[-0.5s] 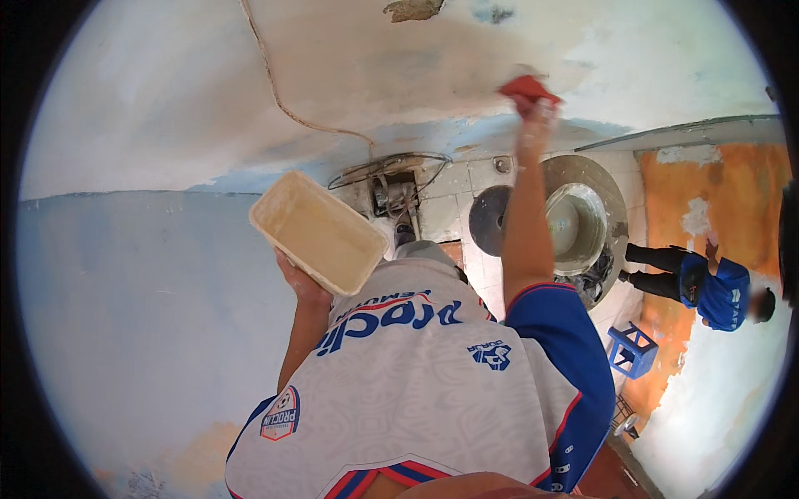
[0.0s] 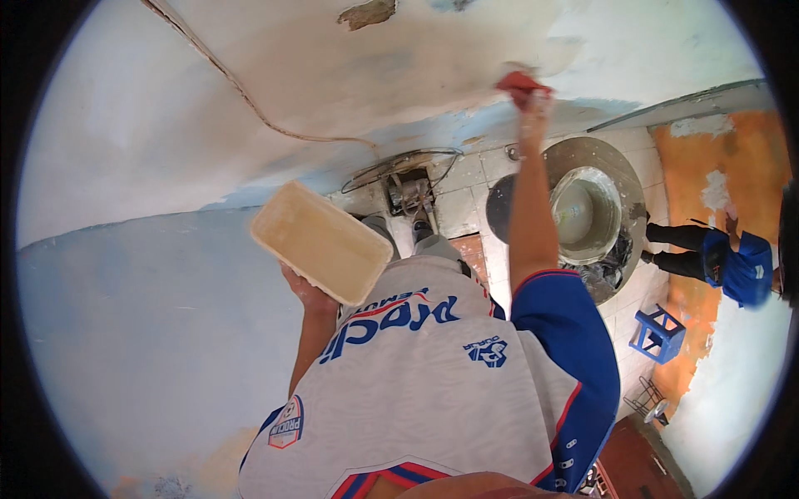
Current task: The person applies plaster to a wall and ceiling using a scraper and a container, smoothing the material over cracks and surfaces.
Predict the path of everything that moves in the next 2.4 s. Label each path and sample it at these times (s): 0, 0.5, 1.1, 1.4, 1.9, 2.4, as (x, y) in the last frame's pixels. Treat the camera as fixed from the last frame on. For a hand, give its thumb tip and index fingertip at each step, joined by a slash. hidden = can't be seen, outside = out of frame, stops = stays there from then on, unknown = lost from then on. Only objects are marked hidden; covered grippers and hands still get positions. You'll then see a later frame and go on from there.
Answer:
red plastic scraper: (522, 85) (540, 86) (515, 102) (541, 103) (512, 92) (566, 101)
right hand: (536, 93)/(528, 84) (556, 94)/(552, 87) (534, 104)/(519, 102) (554, 106)/(540, 104) (530, 92)/(521, 94) (574, 103)/(564, 100)

